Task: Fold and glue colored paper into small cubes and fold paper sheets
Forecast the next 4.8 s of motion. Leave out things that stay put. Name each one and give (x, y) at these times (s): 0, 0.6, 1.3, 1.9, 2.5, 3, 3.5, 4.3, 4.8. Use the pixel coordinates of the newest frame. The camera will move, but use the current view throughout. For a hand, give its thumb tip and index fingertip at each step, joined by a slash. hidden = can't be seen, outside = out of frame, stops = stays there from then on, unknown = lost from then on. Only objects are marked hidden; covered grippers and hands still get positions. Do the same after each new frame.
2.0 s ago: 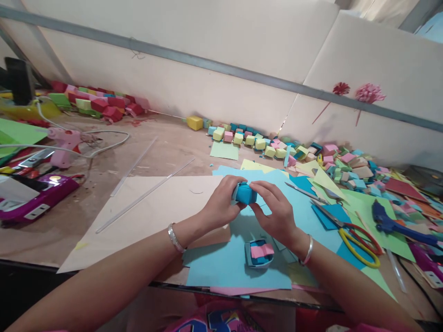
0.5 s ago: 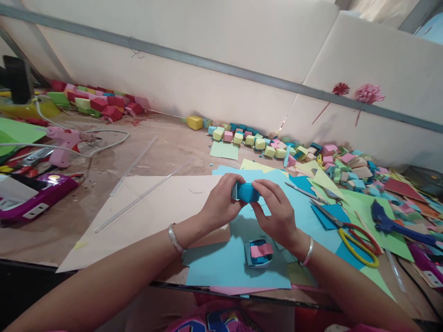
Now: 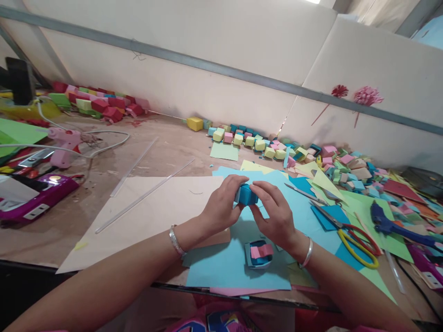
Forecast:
left hand: (239, 202)/(249, 182) (234, 203)/(248, 189) (241, 196)/(247, 186) (243, 193)/(250, 185) (244, 184)/(248, 186) stops
right hand: (254, 204)/(248, 188) (254, 211)/(249, 198) (251, 215)/(244, 199) (254, 202)/(251, 185) (253, 199)/(252, 181) (253, 203)/(250, 184) (252, 203)/(248, 184) (252, 198)/(250, 178) (253, 198)/(248, 179)

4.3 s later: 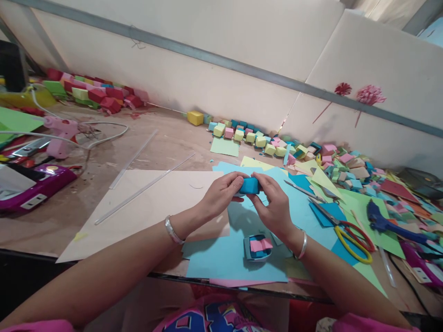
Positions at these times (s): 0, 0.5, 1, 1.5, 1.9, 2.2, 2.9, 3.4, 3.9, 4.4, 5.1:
left hand: (247, 177)/(252, 178) (245, 178)/(249, 173) (245, 180)/(250, 180) (246, 178)/(249, 181) (246, 181)/(250, 180) (245, 182)/(251, 180) (242, 181)/(251, 176) (242, 182)/(252, 177) (245, 187)/(254, 178) (246, 193)/(256, 176) (243, 190)/(253, 173)
right hand: (252, 193)/(251, 173) (253, 193)/(249, 174) (255, 194)/(251, 177) (254, 193)/(253, 176) (259, 194)/(251, 177) (258, 194)/(254, 176) (257, 194)/(253, 175) (258, 194)/(252, 176) (259, 196)/(254, 175) (261, 192)/(256, 172) (251, 199)/(255, 176)

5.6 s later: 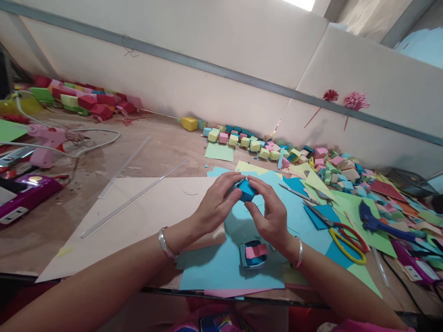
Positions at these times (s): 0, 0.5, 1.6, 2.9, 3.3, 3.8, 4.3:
teal and light-blue paper box: (246, 190) (237, 197) (242, 192) (247, 191) (246, 193) (245, 193) (238, 191)
left hand: (241, 190)/(249, 179) (234, 193)/(236, 184) (239, 194)/(247, 178) (241, 199)/(250, 183) (239, 201)/(249, 183) (240, 205)/(248, 183) (247, 202)/(239, 173)
right hand: (248, 203)/(249, 183) (241, 208)/(239, 189) (246, 203)/(245, 183) (251, 195)/(247, 178) (246, 199)/(246, 178) (238, 206)/(250, 175) (248, 198)/(245, 178)

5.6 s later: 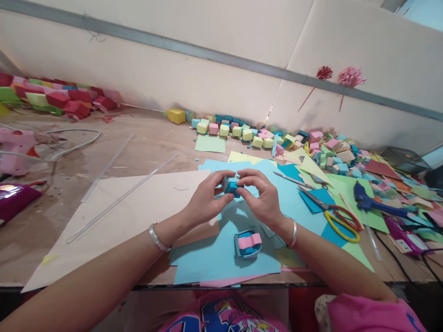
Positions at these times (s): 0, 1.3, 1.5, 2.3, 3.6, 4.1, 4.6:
teal and light-blue paper box: (231, 186) (232, 185) (232, 185) (234, 184) hidden (199, 172) (199, 172)
dark blue glue gun: (371, 203) (371, 203) (371, 203) (371, 203) (375, 199) (370, 197) (345, 200)
right hand: (239, 188)/(236, 184) (235, 194)/(232, 172) (238, 187)/(233, 174) (241, 177)/(237, 178) (391, 207)/(380, 202) (377, 199)/(371, 193) unknown

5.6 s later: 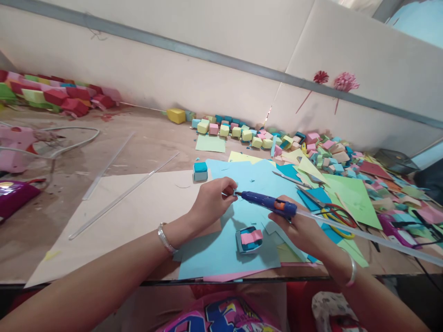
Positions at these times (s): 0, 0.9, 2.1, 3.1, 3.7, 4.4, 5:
dark blue glue gun: (269, 203) (269, 203) (274, 202) (362, 206) stops
small light-blue paper bow: (230, 193) (234, 190) (238, 188) (232, 154) (192, 160) stops
left hand: (234, 198)/(236, 192) (231, 196)/(237, 187) (232, 196)/(237, 178) (221, 160)/(223, 153) (187, 161)/(193, 165) (195, 164)/(198, 161) (195, 161)/(197, 159)
right hand: (270, 213)/(276, 216) (271, 213)/(276, 216) (274, 213)/(279, 217) (370, 195)/(368, 194) (201, 161)/(202, 162) (203, 164)/(203, 164) (202, 164)/(201, 165)

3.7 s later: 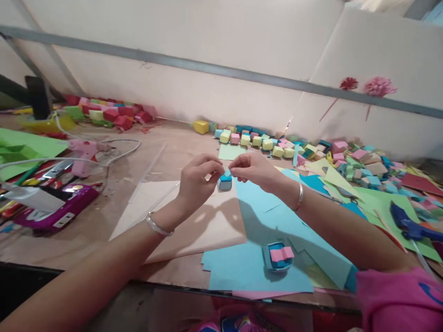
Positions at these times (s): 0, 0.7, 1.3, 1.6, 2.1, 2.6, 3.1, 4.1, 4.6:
left hand: (219, 170)/(224, 175) (223, 172)/(225, 170) (222, 170)/(224, 168) (223, 171)/(225, 169) (222, 171)/(224, 169) (222, 173)/(224, 171) (220, 174)/(224, 172) (226, 183)/(227, 165) (225, 183)/(231, 168)
right hand: (230, 171)/(231, 172) (230, 172)/(229, 173) (228, 172)/(227, 174) (228, 172)/(227, 174) (228, 171)/(227, 173) (228, 173)/(227, 175) (229, 175)/(228, 175) (227, 177)/(227, 169) (228, 180)/(228, 168)

